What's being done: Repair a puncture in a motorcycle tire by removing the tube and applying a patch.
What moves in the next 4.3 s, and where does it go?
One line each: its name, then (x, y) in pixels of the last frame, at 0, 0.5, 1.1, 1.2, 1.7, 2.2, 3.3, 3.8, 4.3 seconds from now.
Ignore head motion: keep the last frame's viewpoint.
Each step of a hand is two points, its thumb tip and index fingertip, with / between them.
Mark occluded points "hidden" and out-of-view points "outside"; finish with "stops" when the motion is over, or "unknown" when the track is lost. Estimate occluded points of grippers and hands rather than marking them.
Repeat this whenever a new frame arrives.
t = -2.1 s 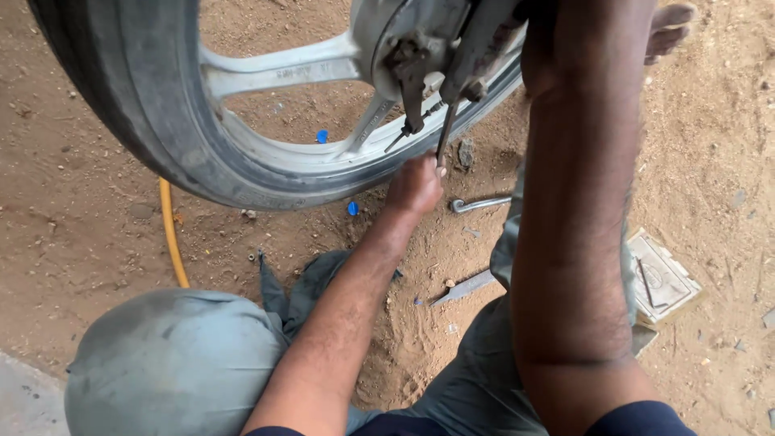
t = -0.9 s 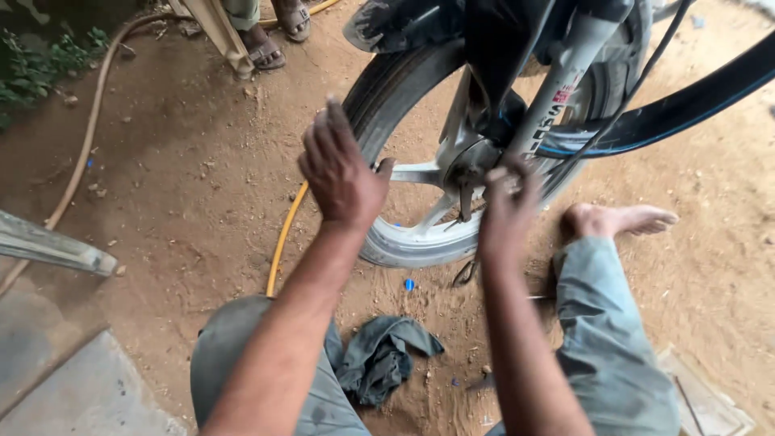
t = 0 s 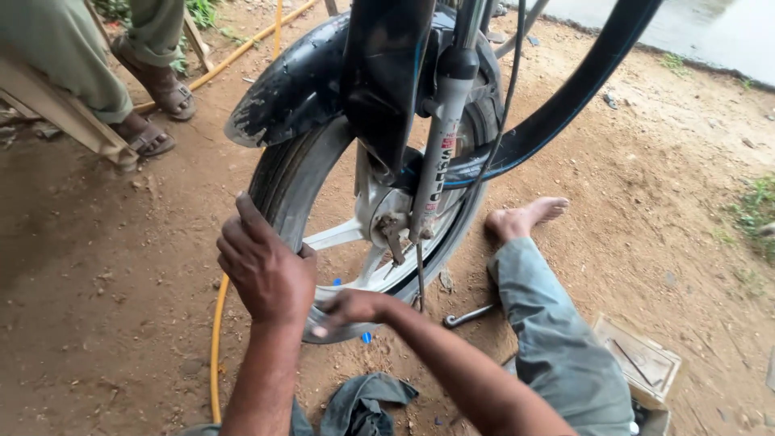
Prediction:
left hand: (304, 246)/(239, 195) (302, 251)/(234, 199) (302, 242)/(231, 198) (305, 236)/(229, 194) (294, 242)/(242, 194) (300, 241)/(241, 193) (300, 237)/(239, 188) (294, 230)/(240, 183) (301, 233)/(242, 184)
right hand: (319, 323)/(310, 305) (300, 331)/(279, 312) (337, 356)/(350, 328) (319, 353)/(333, 337) (294, 282)/(284, 255) (330, 345)/(324, 313) (303, 306)/(292, 281) (316, 338)/(311, 314) (334, 337)/(331, 323)

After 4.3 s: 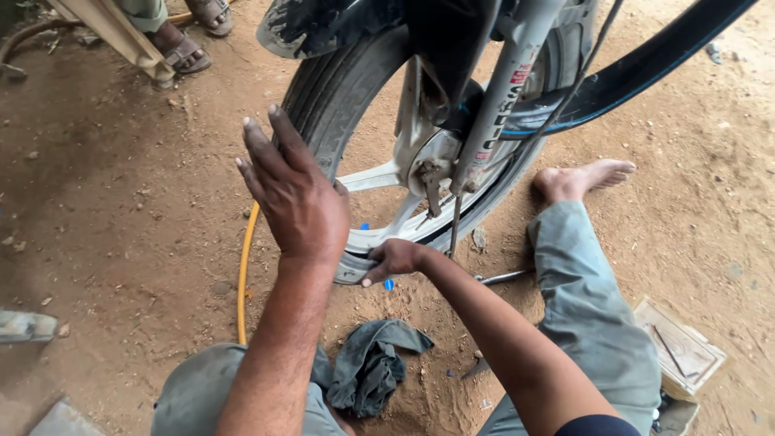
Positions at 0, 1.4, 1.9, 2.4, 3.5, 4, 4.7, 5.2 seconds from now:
grey-green rag: (371, 363) (371, 363) (371, 363) (371, 363) (371, 363) (371, 363) (371, 363) (350, 384)
left hand: (332, 176)/(269, 112) (320, 171)/(269, 109) (318, 165)/(267, 107) (322, 166)/(267, 108) (338, 168)/(274, 109) (326, 166)/(273, 109) (314, 157)/(269, 108) (317, 152)/(275, 107)
right hand: (359, 286)/(357, 271) (350, 292)/(352, 264) (333, 268)/(322, 234) (325, 258)/(310, 222) (323, 234)/(312, 206) (351, 282)/(352, 264) (367, 336)/(353, 302) (361, 374)/(357, 359)

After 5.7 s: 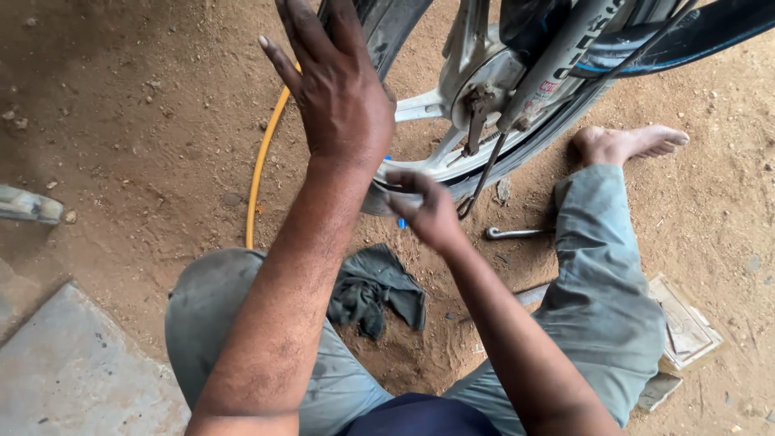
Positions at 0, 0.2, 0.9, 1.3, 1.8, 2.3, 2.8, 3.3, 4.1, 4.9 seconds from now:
left hand: (354, 59)/outside (361, 65)/outside (403, 71)/outside (373, 78)/outside (368, 81)/outside (376, 87)/outside (361, 77)/outside (354, 71)/outside (360, 73)/outside (364, 72)/outside
right hand: (386, 213)/(385, 192) (361, 165)/(358, 133) (354, 217)/(365, 201) (339, 135)/(340, 106) (371, 229)/(376, 209) (349, 174)/(343, 135) (350, 210)/(350, 190) (365, 207)/(356, 188) (359, 196)/(359, 159) (352, 183)/(350, 166)

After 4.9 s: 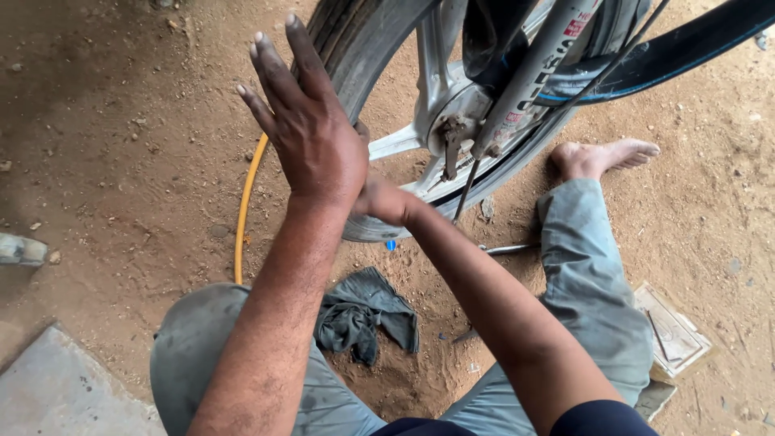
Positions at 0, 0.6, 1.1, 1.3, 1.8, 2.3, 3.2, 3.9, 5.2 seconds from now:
left hand: (347, 102)/(287, 29) (368, 103)/(295, 26) (322, 98)/(297, 34) (332, 97)/(297, 35) (335, 106)/(307, 34) (331, 107)/(307, 37) (329, 103)/(303, 34) (336, 104)/(306, 33) (342, 112)/(287, 43)
right hand: (338, 207)/(336, 189) (349, 253)/(361, 233) (320, 185)/(318, 154) (329, 178)/(320, 149) (361, 253)/(364, 226) (337, 211)/(336, 175) (347, 213)/(341, 170) (335, 189)/(325, 167) (333, 198)/(336, 152)

